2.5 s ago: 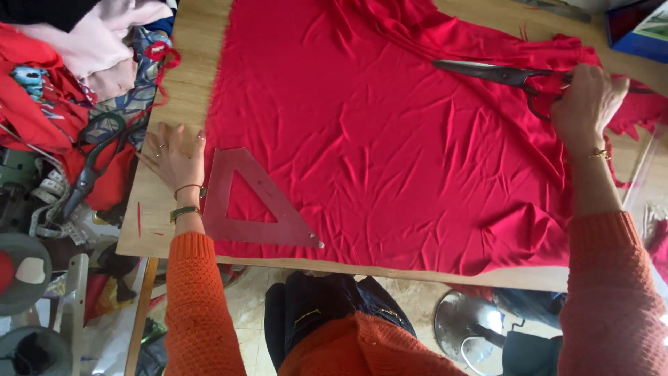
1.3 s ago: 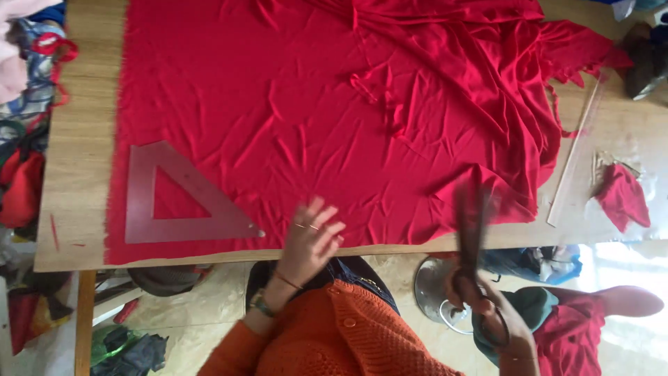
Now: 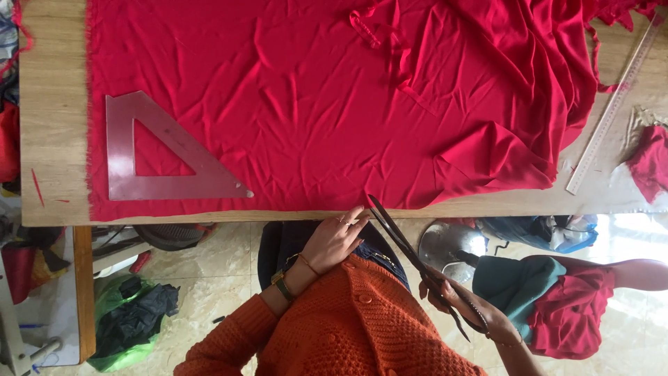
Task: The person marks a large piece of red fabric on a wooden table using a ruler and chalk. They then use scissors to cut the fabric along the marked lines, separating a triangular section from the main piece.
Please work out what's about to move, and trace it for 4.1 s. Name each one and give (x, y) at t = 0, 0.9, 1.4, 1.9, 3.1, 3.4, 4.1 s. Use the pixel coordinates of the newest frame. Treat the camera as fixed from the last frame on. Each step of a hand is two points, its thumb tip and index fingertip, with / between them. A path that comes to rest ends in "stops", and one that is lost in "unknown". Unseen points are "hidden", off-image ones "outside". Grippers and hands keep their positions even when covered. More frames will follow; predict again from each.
large dark tailor's scissors: (420, 265) (419, 261) (407, 241) (408, 239) (389, 221) (393, 222) (383, 219)
right hand: (443, 287)/(415, 288) (437, 284)/(414, 270) (420, 265)/(403, 240) (425, 263)/(409, 239) (392, 234)/(382, 222) (403, 232)/(387, 228) (389, 223)/(377, 236)

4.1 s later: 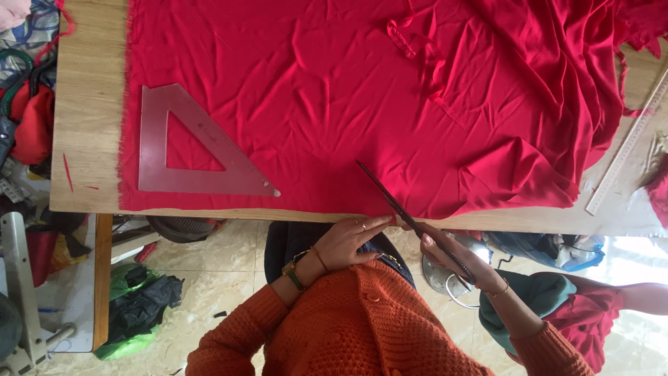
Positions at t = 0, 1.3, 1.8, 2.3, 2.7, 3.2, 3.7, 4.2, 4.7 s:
large dark tailor's scissors: (413, 226) (399, 206) (403, 202) (410, 200) (391, 191) (372, 177) (371, 175) (376, 172) (346, 153)
left hand: (379, 254)/(392, 222) (376, 256)/(389, 225) (363, 194)/(353, 184) (348, 173)/(345, 174) (349, 180)/(347, 179) (346, 179)/(344, 178) (346, 180)/(341, 182) (337, 186)/(335, 190) (335, 191)/(332, 191)
right hand: (420, 230)/(405, 241) (411, 214)/(397, 200) (426, 225)/(408, 204) (456, 237)/(421, 201) (406, 210)/(385, 189) (385, 196)/(372, 175) (373, 190)/(370, 196) (404, 193)/(381, 175) (349, 161)/(339, 153)

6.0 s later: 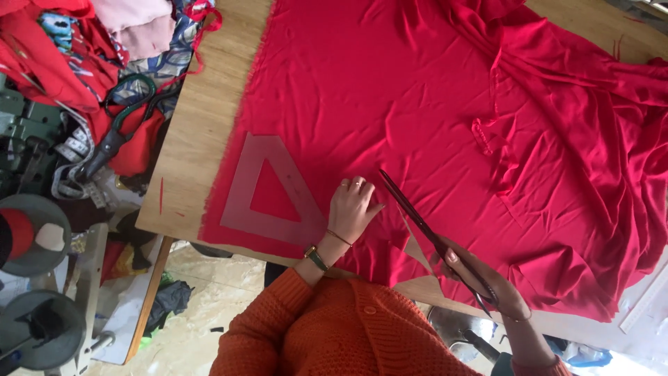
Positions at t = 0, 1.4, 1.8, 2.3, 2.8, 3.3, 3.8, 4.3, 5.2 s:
large dark tailor's scissors: (435, 240) (407, 201) (400, 190) (388, 173) (383, 162) (369, 142) (370, 140) (357, 115) (343, 93)
right hand: (453, 259)/(434, 244) (412, 205)/(403, 225) (403, 193)/(397, 215) (390, 178)/(384, 196) (386, 165)/(375, 179) (369, 149)/(362, 170) (373, 138)/(369, 167) (360, 117)/(360, 140) (347, 95)/(344, 115)

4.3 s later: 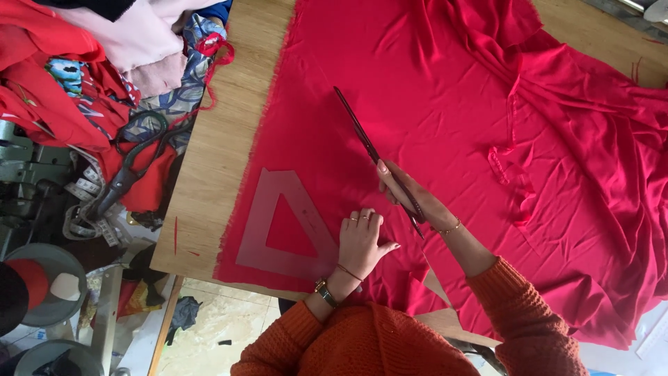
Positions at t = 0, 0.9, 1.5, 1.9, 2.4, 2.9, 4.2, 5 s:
large dark tailor's scissors: (377, 159) (361, 132) (353, 115) (348, 108) (340, 92) (340, 89) (457, 170) (595, 224)
large red fabric: (470, 188) (470, 188) (470, 188) (470, 188) (470, 188) (470, 188) (470, 188) (552, 154)
left hand: (394, 247)/(378, 224) (394, 246)/(378, 225) (394, 247)/(379, 225) (394, 247)/(379, 225) (394, 247)/(379, 224) (395, 246)/(379, 223) (398, 247)/(381, 226) (444, 319)/(439, 305)
right hand: (381, 163)/(379, 182) (367, 137)/(361, 152) (356, 116)/(354, 136) (349, 107)/(349, 131) (338, 86)/(339, 111) (338, 80)/(337, 105) (437, 183)/(457, 178) (575, 226)/(598, 225)

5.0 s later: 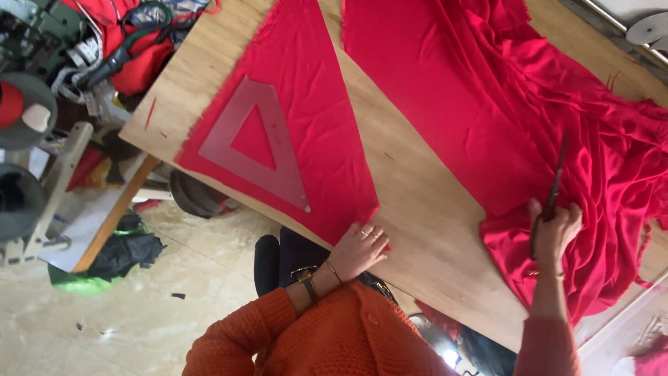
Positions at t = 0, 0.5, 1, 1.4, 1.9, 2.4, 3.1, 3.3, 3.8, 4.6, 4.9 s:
large dark tailor's scissors: (551, 204) (519, 234) (491, 246) (466, 229) (462, 229) (457, 237) (453, 247) (449, 238) (437, 226) (442, 319) (444, 339)
clear plastic set square: (255, 145) (255, 145) (263, 145) (265, 139) (115, 67) (139, 76) (143, 71) stops
triangular red fabric piece: (289, 136) (300, 141) (300, 141) (300, 141) (300, 141) (300, 141) (301, 139) (291, 123) (286, 105) (291, 111) (295, 115)
left hand: (386, 255)/(383, 239) (369, 228)/(362, 227) (250, 118)/(204, 104) (247, 113)/(208, 108) (122, 90)/(108, 90) (132, 88)/(92, 84) (321, 22)/outside outside (342, 139)/(332, 99) (382, 254)/(385, 219) (378, 257)/(384, 233)
right hand: (532, 202)/(555, 207) (500, 239)/(520, 238) (474, 251)/(487, 249) (449, 239)/(468, 230) (445, 238)/(456, 237) (441, 245)/(453, 242) (433, 256)/(447, 253) (430, 249)/(443, 246) (418, 242)/(432, 232) (463, 342)/(432, 337) (475, 352)/(451, 353)

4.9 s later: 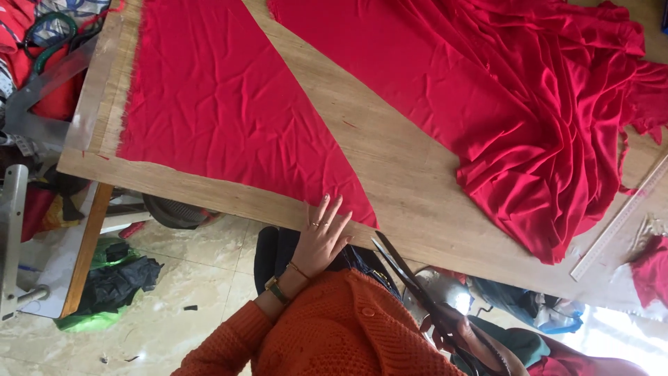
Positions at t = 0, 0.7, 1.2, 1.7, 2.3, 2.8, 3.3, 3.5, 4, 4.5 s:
large dark tailor's scissors: (427, 303) (404, 291) (400, 281) (388, 267) (388, 263) (390, 267) (370, 240) (366, 236) (368, 237) (358, 221)
left hand: (352, 237)/(353, 212) (352, 249)/(357, 223) (355, 254)/(356, 218) (356, 258)/(357, 222) (355, 259)/(356, 222) (353, 261)/(356, 222) (349, 263)/(354, 226) (349, 265)/(354, 226) (348, 267)/(355, 228) (350, 265)/(356, 232)
right hand: (456, 310)/(437, 314) (420, 308)/(392, 302) (407, 306)/(390, 292) (394, 293)/(387, 259) (387, 283)/(381, 263) (393, 281)/(385, 291) (370, 253)/(360, 230) (367, 247)/(357, 255) (364, 243)/(350, 235) (360, 225)/(353, 241)

